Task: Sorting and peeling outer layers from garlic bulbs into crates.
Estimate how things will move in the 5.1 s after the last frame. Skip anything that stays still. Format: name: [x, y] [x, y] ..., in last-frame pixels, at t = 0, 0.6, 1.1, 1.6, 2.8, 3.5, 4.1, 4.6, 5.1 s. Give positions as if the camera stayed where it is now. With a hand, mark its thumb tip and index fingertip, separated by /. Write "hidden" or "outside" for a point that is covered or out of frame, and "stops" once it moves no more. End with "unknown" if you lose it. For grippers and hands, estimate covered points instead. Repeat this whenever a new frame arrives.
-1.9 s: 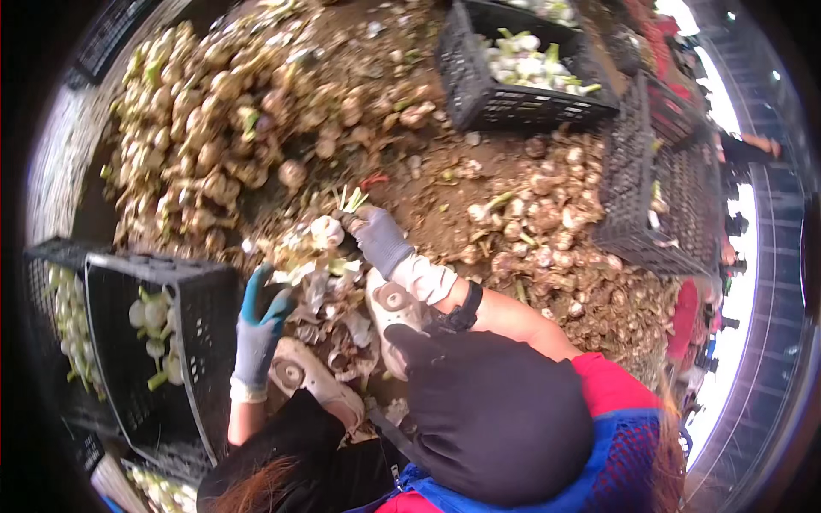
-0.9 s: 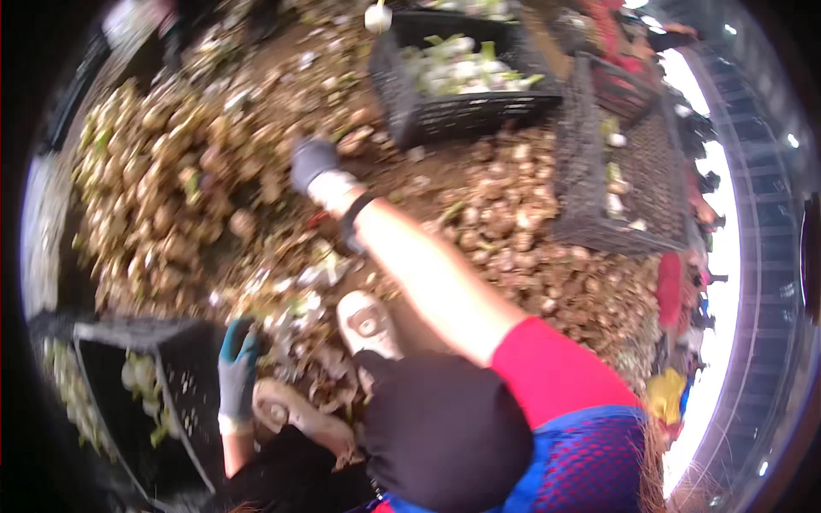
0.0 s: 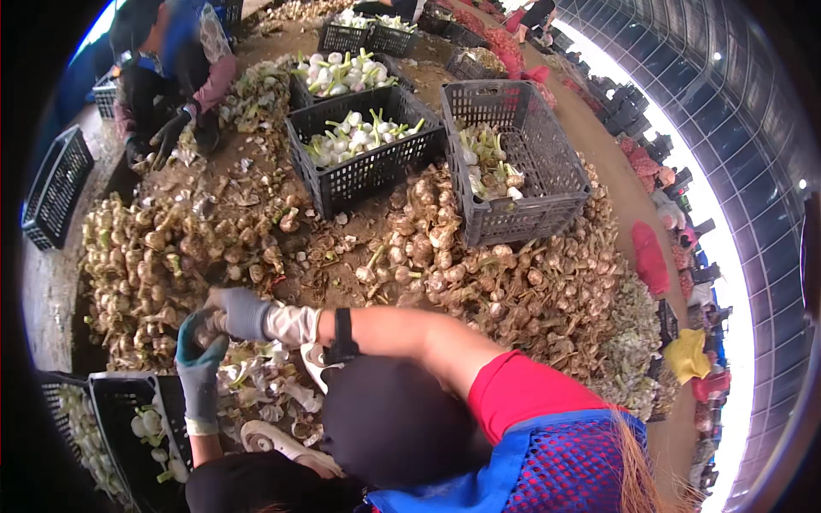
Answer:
garlic bulb with short stem: [208, 326] [63, 253] [203, 342] [261, 344] [278, 368] [296, 361] [284, 337] [265, 367] [251, 372]
right hand: [208, 335]/[205, 321] [179, 208]/[185, 224] [216, 438]/[216, 417] [283, 349]/[266, 347] [303, 359]/[284, 347] [280, 381]/[267, 369] [275, 351]/[254, 347] [253, 385]/[234, 379] [249, 400]/[251, 394]

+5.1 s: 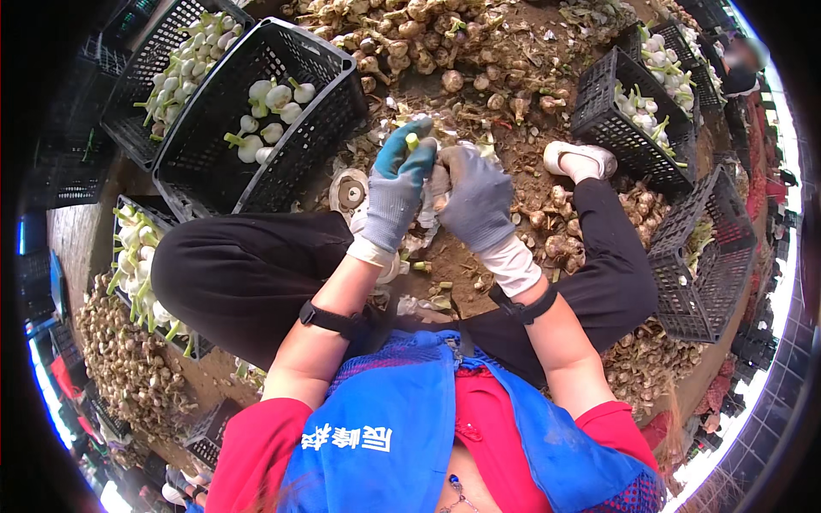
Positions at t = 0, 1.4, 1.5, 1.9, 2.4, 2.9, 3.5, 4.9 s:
garlic bulb with short stem: [418, 149] [280, 101] [265, 102] [270, 155] stops
large garlic bulb with stem: [452, 80] [452, 80] [452, 80] [460, 87] [381, 142] [401, 135] [417, 142] [407, 139]
left hand: [429, 143]/[426, 125] [282, 108]/[319, 80] [269, 109]/[314, 76] [398, 135]/[409, 126] [393, 146]/[383, 136] [413, 161]/[390, 114] [430, 161]/[403, 110] [417, 139]/[428, 142]
right hand: [443, 160]/[448, 159] [454, 143]/[453, 134] [460, 140]/[459, 133] [454, 84]/[466, 78] [402, 147]/[399, 127] [423, 124]/[416, 123] [436, 137]/[428, 134] [447, 145]/[443, 138]

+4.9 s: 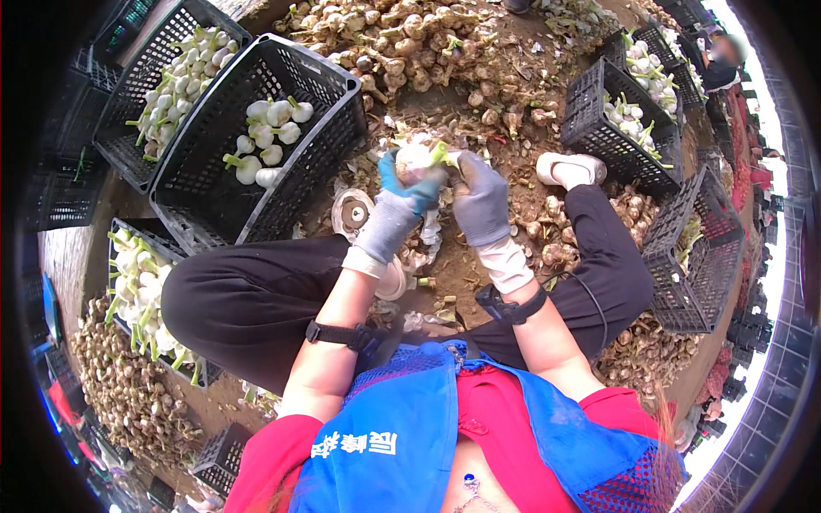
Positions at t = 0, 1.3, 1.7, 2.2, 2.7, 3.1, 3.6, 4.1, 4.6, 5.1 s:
large garlic bulb with stem: [417, 162] [427, 173] [429, 179] [421, 174] [408, 164] [411, 171] [399, 170] [282, 125] hidden hidden
garlic bulb with long stem: hidden hidden hidden hidden hidden hidden hidden [507, 121] [423, 151] [413, 154]
left hand: [428, 161]/[435, 163] [410, 158]/[428, 137] [418, 164]/[424, 139] [432, 184]/[421, 160] [399, 158]/[406, 147] [404, 165]/[409, 147] [390, 159]/[393, 144] [358, 138]/[369, 129] [419, 174]/[404, 143] [419, 165]/[406, 137]
right hand: [455, 166]/[450, 159] [453, 158]/[460, 157] [466, 180]/[465, 171] [446, 170]/[454, 165] [453, 184]/[451, 181] [445, 174]/[451, 172] [415, 194]/[418, 184] [494, 134]/[508, 123] [452, 136]/[444, 132] [429, 152]/[423, 149]

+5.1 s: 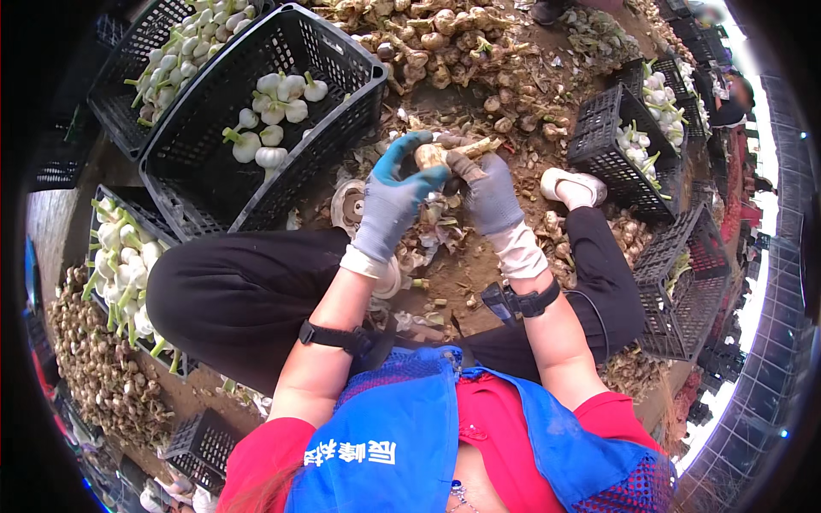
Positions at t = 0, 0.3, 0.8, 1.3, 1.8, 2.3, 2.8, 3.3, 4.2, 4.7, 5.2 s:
garlic bulb with long stem: [432, 156] [430, 182] [438, 187] [433, 173] [449, 191] [455, 162] [431, 165] [282, 90] hidden hidden hidden
small garlic bulb with stem: hidden hidden hidden hidden hidden hidden hidden hidden [427, 148] [458, 162] [464, 172]
left hand: [440, 170]/[428, 138] [411, 147]/[439, 160] [423, 152]/[452, 175] [463, 188]/[447, 166] [467, 212]/[446, 161] [454, 183]/[439, 147] [423, 165]/[432, 154] [294, 130]/[339, 100] [424, 168]/[424, 151] [471, 185]/[448, 135] [466, 197]/[457, 148]
right hand: [449, 156]/[441, 151] [453, 180]/[436, 157] [464, 192]/[444, 164] [468, 179]/[464, 163] [490, 175]/[489, 153] [476, 181]/[479, 173] [463, 203]/[466, 187] [458, 164]/[462, 160] [455, 155]/[453, 145] [482, 168]/[473, 167] [476, 175]/[461, 174]

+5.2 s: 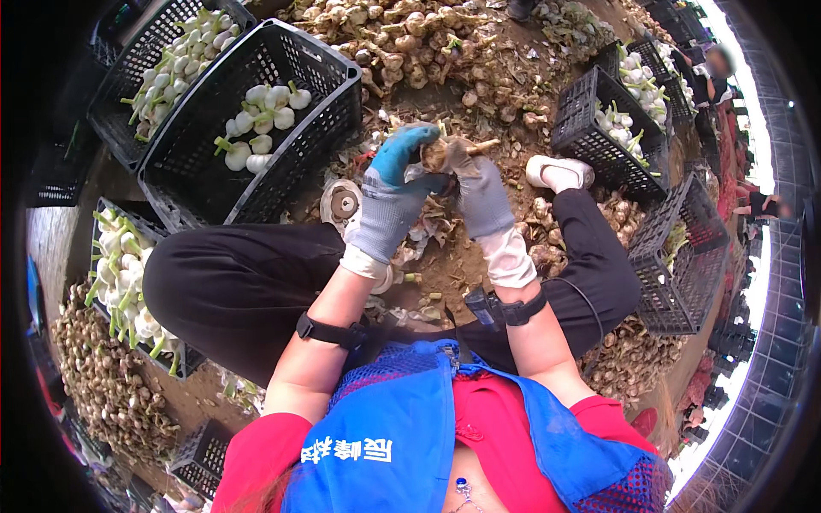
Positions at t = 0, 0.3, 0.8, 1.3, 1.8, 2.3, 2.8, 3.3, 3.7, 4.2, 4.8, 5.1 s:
small garlic bulb with stem: [437, 154] [422, 146] [415, 160] [432, 168] [434, 165] [405, 165] [400, 169] [400, 168] [391, 165] [380, 165] [398, 189] [228, 27]
left hand: [442, 177]/[427, 130] [427, 160]/[416, 128] [438, 169]/[420, 149] [445, 182]/[440, 142] [436, 175]/[429, 149] [398, 152]/[406, 120] [395, 151]/[406, 115] [407, 155]/[405, 132] [382, 147]/[397, 124] [372, 147]/[384, 133] [404, 174]/[410, 163] [204, 109]/[245, 65]
right hand: [449, 156]/[436, 158] [443, 150]/[427, 152] [439, 166]/[436, 156] [461, 163]/[465, 146] [450, 164]/[457, 159] [440, 171]/[447, 170] [417, 162]/[428, 161] [419, 160]/[423, 145] [421, 206]/[416, 191] [404, 212]/[404, 205] [414, 152]/[414, 146] [429, 162]/[434, 153]

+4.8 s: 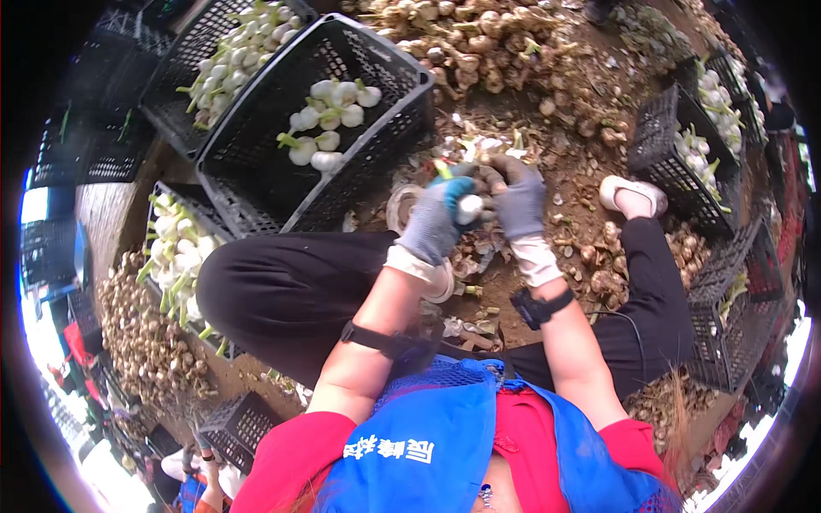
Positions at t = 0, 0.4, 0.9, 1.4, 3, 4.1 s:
small garlic bulb with stem: [470, 206] [280, 30] hidden hidden hidden hidden
heap of garlic peels: [506, 172] [506, 172] [478, 235] [504, 266] stops
left hand: [477, 193]/[484, 181] [260, 118]/[304, 72] [419, 129]/[431, 118] [488, 151]/[495, 142] [451, 155]/[471, 143] [467, 154]/[487, 137]
right hand: [490, 169]/[490, 162] [504, 175]/[510, 165] [494, 250]/[486, 231] [599, 145]/[603, 140] [493, 161]/[484, 161] [510, 160]/[502, 151]

